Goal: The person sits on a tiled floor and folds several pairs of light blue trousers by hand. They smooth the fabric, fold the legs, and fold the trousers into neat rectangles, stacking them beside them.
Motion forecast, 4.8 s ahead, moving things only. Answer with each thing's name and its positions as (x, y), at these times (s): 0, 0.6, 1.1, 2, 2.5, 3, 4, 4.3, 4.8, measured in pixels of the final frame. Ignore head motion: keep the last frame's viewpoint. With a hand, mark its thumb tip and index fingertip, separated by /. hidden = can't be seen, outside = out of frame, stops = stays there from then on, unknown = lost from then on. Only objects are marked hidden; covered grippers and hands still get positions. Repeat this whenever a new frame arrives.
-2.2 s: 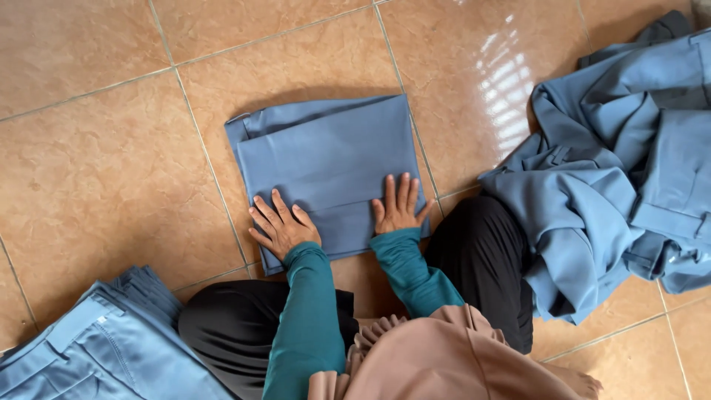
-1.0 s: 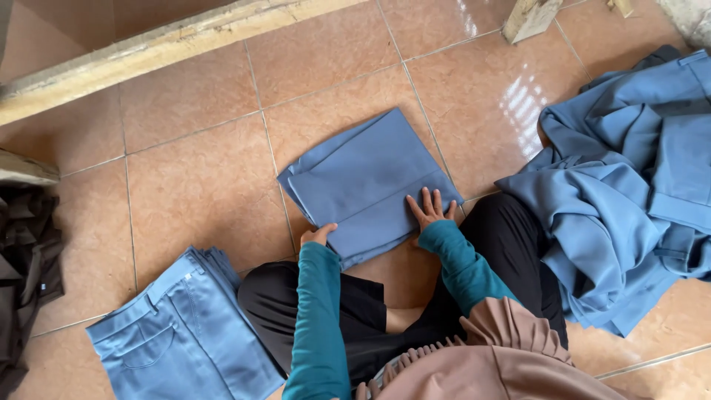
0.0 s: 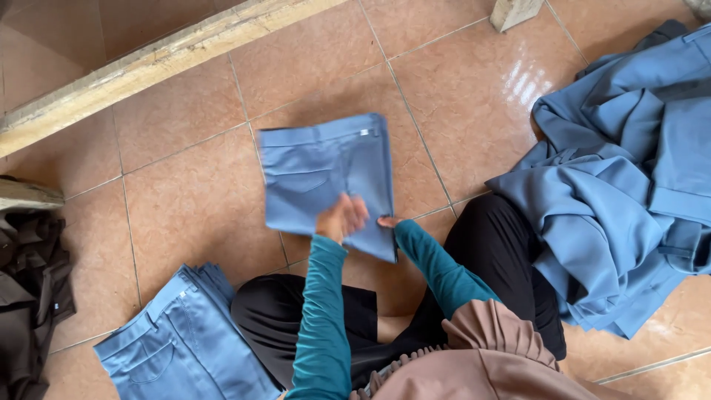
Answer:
light blue trousers: (328, 180) (337, 186) (346, 194) (346, 194) (351, 194) (359, 196) (229, 196) (178, 323) (208, 360)
left hand: (346, 192)/(367, 211) (302, 226)/(301, 238) (346, 233)/(330, 215) (340, 184)/(328, 165) (305, 199)/(282, 198) (316, 195)/(301, 203) (178, 215)/(165, 222) (118, 348)/(105, 360) (161, 390)/outside
right hand: (378, 219)/(382, 218) (390, 205)/(389, 207) (390, 195)/(391, 176) (356, 180)/(363, 158) (388, 167)/(392, 145) (388, 171)/(407, 163) (259, 174)/(269, 162) (193, 290)/(209, 266) (212, 329)/(229, 304)

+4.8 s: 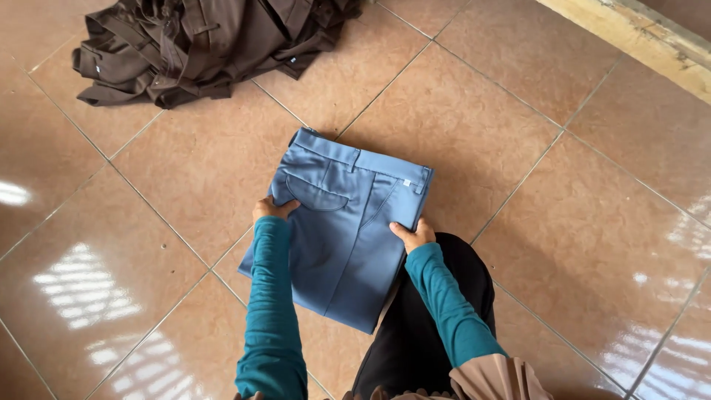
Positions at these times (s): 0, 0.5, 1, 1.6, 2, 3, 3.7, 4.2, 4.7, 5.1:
left hand: (300, 204)/(277, 200) (361, 187)/(344, 161) (382, 189)/(368, 169) (392, 188)/(378, 166) (466, 200)/(461, 173) (617, 321)/(628, 297) outside outside outside outside
right hand: (387, 224)/(405, 219) (395, 187)/(405, 162) (387, 190)/(391, 166) (394, 189)/(402, 163) (470, 202)/(487, 179) (630, 325)/(659, 322) outside outside outside outside

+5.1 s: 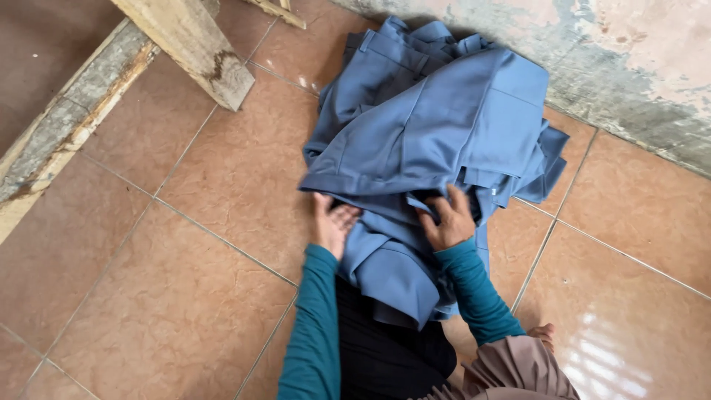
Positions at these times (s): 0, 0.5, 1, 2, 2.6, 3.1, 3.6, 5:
light blue trousers: (439, 131) (425, 150) (425, 152) (352, 180) (248, 281) (263, 282) (192, 379) outside
left hand: (318, 192)/(335, 194) (306, 216)/(323, 215) (334, 230)/(338, 222) (232, 315)/(220, 315) outside (247, 348)/(231, 349) outside outside
right hand: (420, 206)/(428, 200) (374, 239)/(371, 237) (359, 222)/(355, 228) (296, 264)/(298, 261) (237, 330)/(243, 330) (243, 351)/(242, 352) (260, 353)/(258, 351) (255, 320)/(263, 299)

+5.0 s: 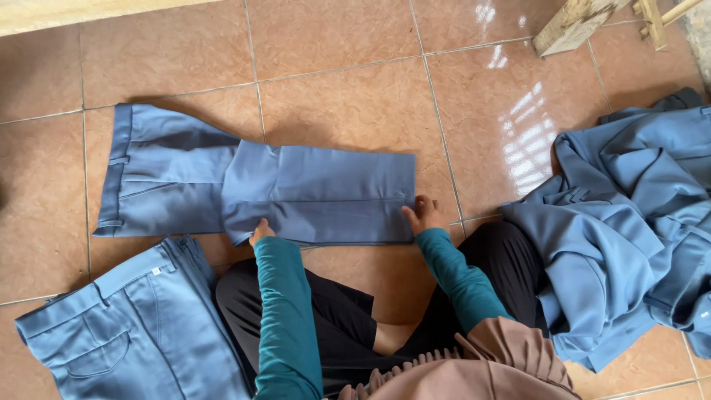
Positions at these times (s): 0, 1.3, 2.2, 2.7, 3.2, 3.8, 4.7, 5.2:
light blue trousers: (264, 187) (291, 184) (293, 186) (318, 186) (380, 184) (320, 176) (313, 180) (313, 180)
left hand: (258, 218)/(258, 232) (322, 225)/(316, 231) (324, 243)/(319, 242) (360, 217)/(350, 197) (451, 220)/(448, 194) (324, 196)/(322, 209) (363, 198)/(356, 176) (370, 196)/(359, 174)
right hand: (404, 208)/(418, 200) (445, 189)/(457, 184) (451, 188)/(462, 181) (491, 182)/(488, 174) (565, 168)/(552, 154) (379, 188)/(384, 173) (370, 190)/(369, 174) (425, 159)/(440, 139)

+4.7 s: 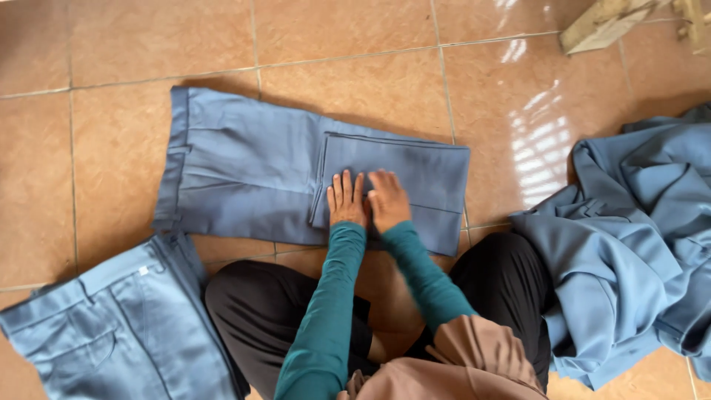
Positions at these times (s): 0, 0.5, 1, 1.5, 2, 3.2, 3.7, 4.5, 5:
light blue trousers: (317, 178) (317, 178) (317, 178) (319, 171) (386, 187) (382, 176) (385, 186) (372, 186) (372, 186)
left hand: (367, 198)/(360, 174) (374, 196)/(364, 172) (370, 199)/(355, 174) (355, 220)/(333, 198) (407, 229)/(398, 210) (348, 230)/(346, 219) (319, 227)/(311, 207) (356, 208)/(353, 185) (353, 202)/(346, 179)
right hand: (375, 191)/(375, 173) (434, 159)/(452, 138) (431, 187)/(449, 170) (448, 210)/(475, 196) (514, 211)/(534, 195) (427, 225)/(411, 196) (428, 231)/(413, 197) (419, 170)/(431, 151) (376, 153)/(378, 129)

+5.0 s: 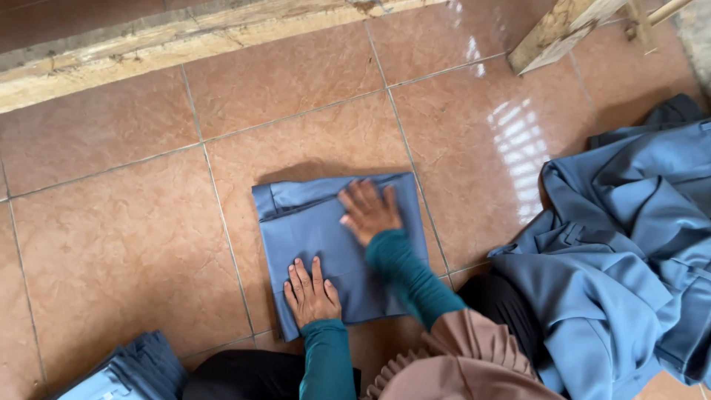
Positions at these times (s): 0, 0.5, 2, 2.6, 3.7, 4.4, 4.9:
light blue trousers: (342, 250) (342, 250) (345, 237) (324, 279) (342, 245) (346, 254) (346, 254)
left hand: (324, 281)/(314, 259) (329, 283)/(319, 261) (320, 286)/(277, 286) (299, 350)/(271, 333) (322, 306)/(287, 310) (331, 281)/(320, 261) (353, 250)/(346, 227)
right hand: (343, 220)/(341, 193) (320, 277)/(326, 248) (398, 257)/(405, 226) (392, 296)/(376, 268) (397, 277)/(411, 258) (368, 275)/(379, 246) (357, 246)/(362, 220)

